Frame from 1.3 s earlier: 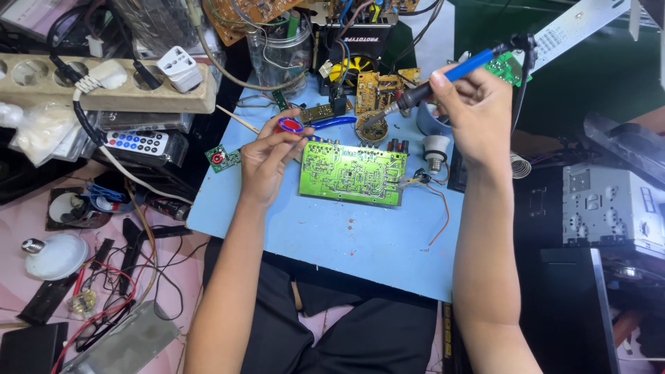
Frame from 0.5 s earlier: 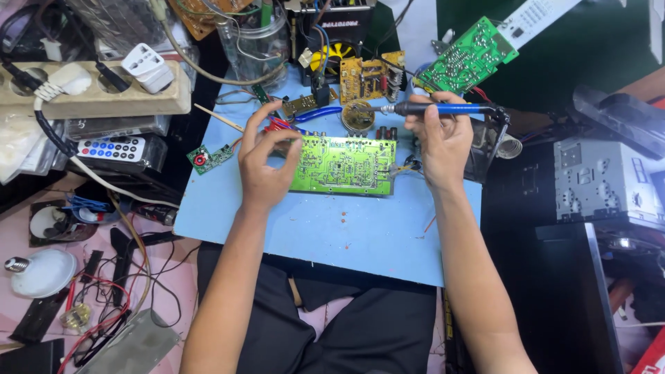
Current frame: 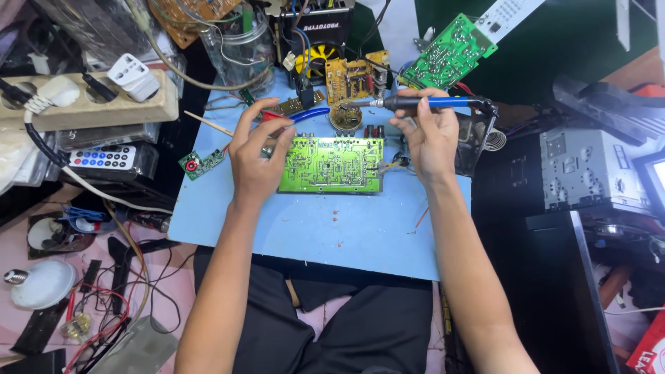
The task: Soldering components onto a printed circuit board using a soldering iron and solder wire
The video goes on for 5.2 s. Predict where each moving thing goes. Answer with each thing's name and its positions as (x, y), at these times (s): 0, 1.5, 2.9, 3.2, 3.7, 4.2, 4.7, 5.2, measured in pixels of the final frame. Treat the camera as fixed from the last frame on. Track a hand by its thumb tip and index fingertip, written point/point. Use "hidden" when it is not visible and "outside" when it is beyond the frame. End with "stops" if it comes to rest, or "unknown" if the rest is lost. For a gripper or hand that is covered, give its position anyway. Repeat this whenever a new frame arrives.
blue-handled soldering iron: (412, 103) (406, 122) (399, 124) stops
small red solder wire spool: (272, 118) (300, 136) stops
left hand: (288, 125)/(291, 122) (314, 143)/(303, 120) stops
right hand: (425, 98)/(421, 93) (411, 114)/(419, 111) (400, 118)/(412, 111) stops

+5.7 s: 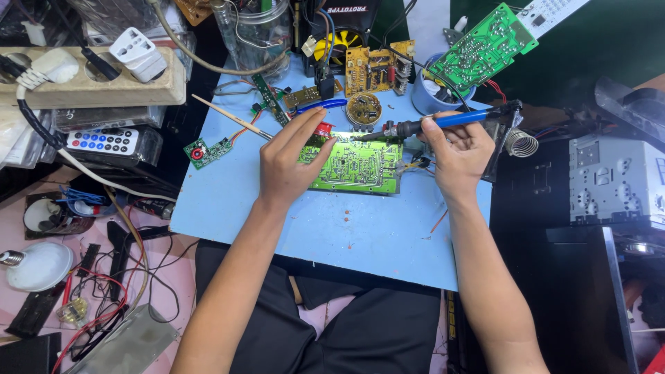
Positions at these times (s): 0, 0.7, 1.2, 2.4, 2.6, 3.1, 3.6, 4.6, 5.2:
small red solder wire spool: (323, 130) (326, 131) (327, 132) (322, 129) (321, 129) (321, 129) (322, 130) (324, 131) (345, 143)
left hand: (334, 137)/(327, 113) (337, 137)/(329, 115) (339, 138)/(331, 116) (333, 135)/(326, 113) (333, 135)/(326, 112) (333, 135)/(325, 113) (333, 136)/(324, 113) (333, 138)/(329, 117) (344, 148)/(350, 135)
right hand: (426, 120)/(437, 114) (426, 119)/(437, 114) (425, 120)/(436, 114) (425, 120)/(436, 115) (425, 120)/(435, 114) (424, 124)/(435, 119) (425, 125)/(439, 121) (445, 112)/(451, 111) (443, 113)/(451, 111)

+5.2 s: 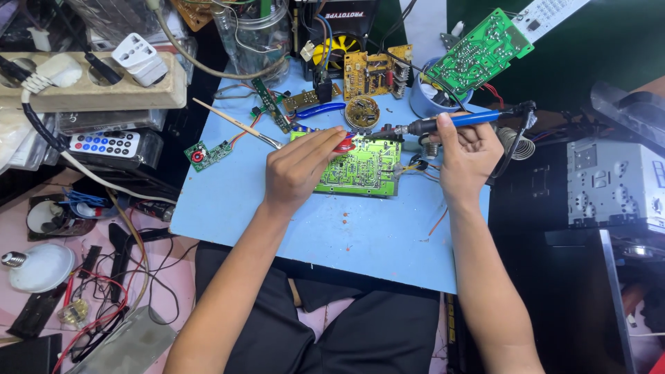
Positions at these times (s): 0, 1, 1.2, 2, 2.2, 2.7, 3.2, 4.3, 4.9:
left hand: (343, 150)/(349, 137) (340, 147)/(344, 132) (340, 146)/(343, 132) (342, 147)/(343, 132) (342, 147)/(343, 132) (341, 147)/(344, 135) (342, 146)/(345, 135) (337, 143)/(338, 129) (336, 142)/(338, 129)

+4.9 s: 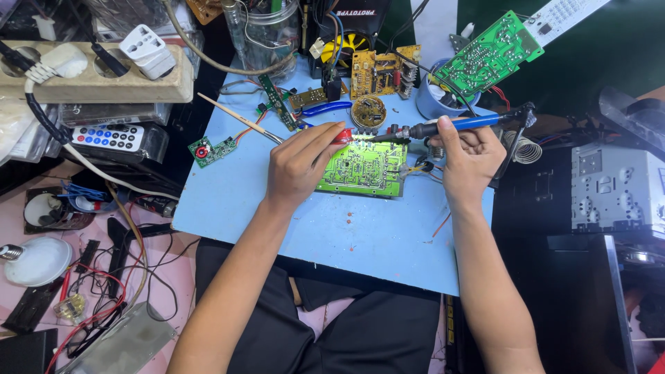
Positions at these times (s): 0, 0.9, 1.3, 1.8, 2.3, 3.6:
small red solder wire spool: (343, 136) (343, 137) (342, 137) (343, 136) (343, 137) (317, 129)
left hand: (343, 141)/(346, 127) (344, 143)/(346, 127) (344, 142)/(346, 128) (343, 142)/(346, 127) (344, 142)/(345, 127) (308, 128)/(312, 124)
right hand: (441, 119)/(449, 119) (441, 121)/(451, 120) (440, 124)/(451, 123) (443, 127)/(453, 124) (446, 126)/(456, 123) (459, 116)/(462, 116)

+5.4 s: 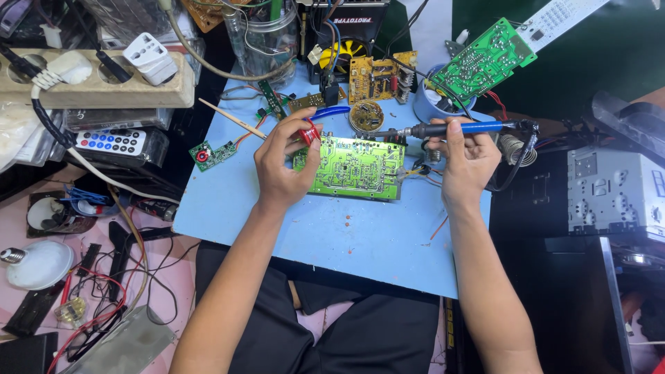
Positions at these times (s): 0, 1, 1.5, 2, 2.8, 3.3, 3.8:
small red solder wire spool: (310, 133) (301, 129) (303, 130) (312, 129) (310, 129) (297, 123) (294, 123)
left hand: (317, 141)/(313, 131) (305, 133)/(309, 133) (296, 130)/(297, 128) (325, 137)/(311, 116) (318, 138)/(314, 114) (310, 134)/(302, 105) (311, 133)/(296, 103)
right hand: (453, 120)/(446, 119) (454, 121)/(446, 120) (455, 121)/(447, 121) (452, 121)/(445, 121) (463, 125)/(459, 122) stops

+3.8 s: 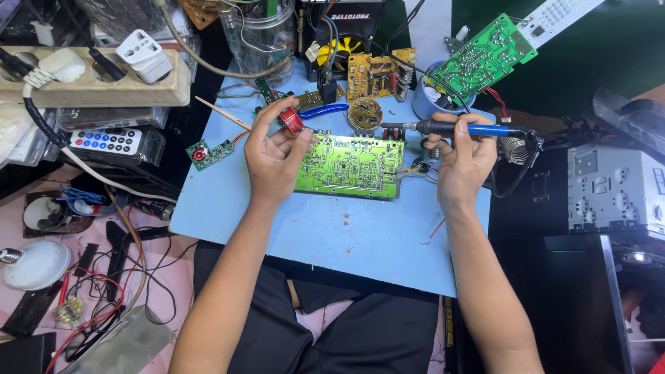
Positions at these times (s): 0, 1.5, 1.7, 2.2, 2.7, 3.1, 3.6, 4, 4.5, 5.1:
blue-handled soldering iron: (445, 128) (451, 128) (451, 127) (431, 133) (415, 138) (447, 128) (457, 128) (450, 125) (447, 131) (443, 137)
small red solder wire spool: (291, 121) (295, 126) (307, 133) (321, 131) (318, 128) (316, 130) (378, 117) (360, 119) stops
left hand: (308, 131)/(293, 100) (304, 135)/(289, 118) (315, 140)/(302, 125) (328, 141)/(319, 128) (321, 137)/(313, 126) (321, 140)/(310, 121) (379, 133)/(384, 107) (363, 129)/(365, 103) (365, 131)/(362, 107) (369, 133)/(367, 111)
right hand: (464, 122)/(463, 118) (452, 125)/(470, 122) (455, 124)/(465, 119) (433, 125)/(443, 124) (423, 129)/(425, 130) (461, 121)/(459, 121) (476, 118)/(470, 118) (451, 121)/(466, 114) (457, 121)/(464, 123) (456, 123)/(454, 125)

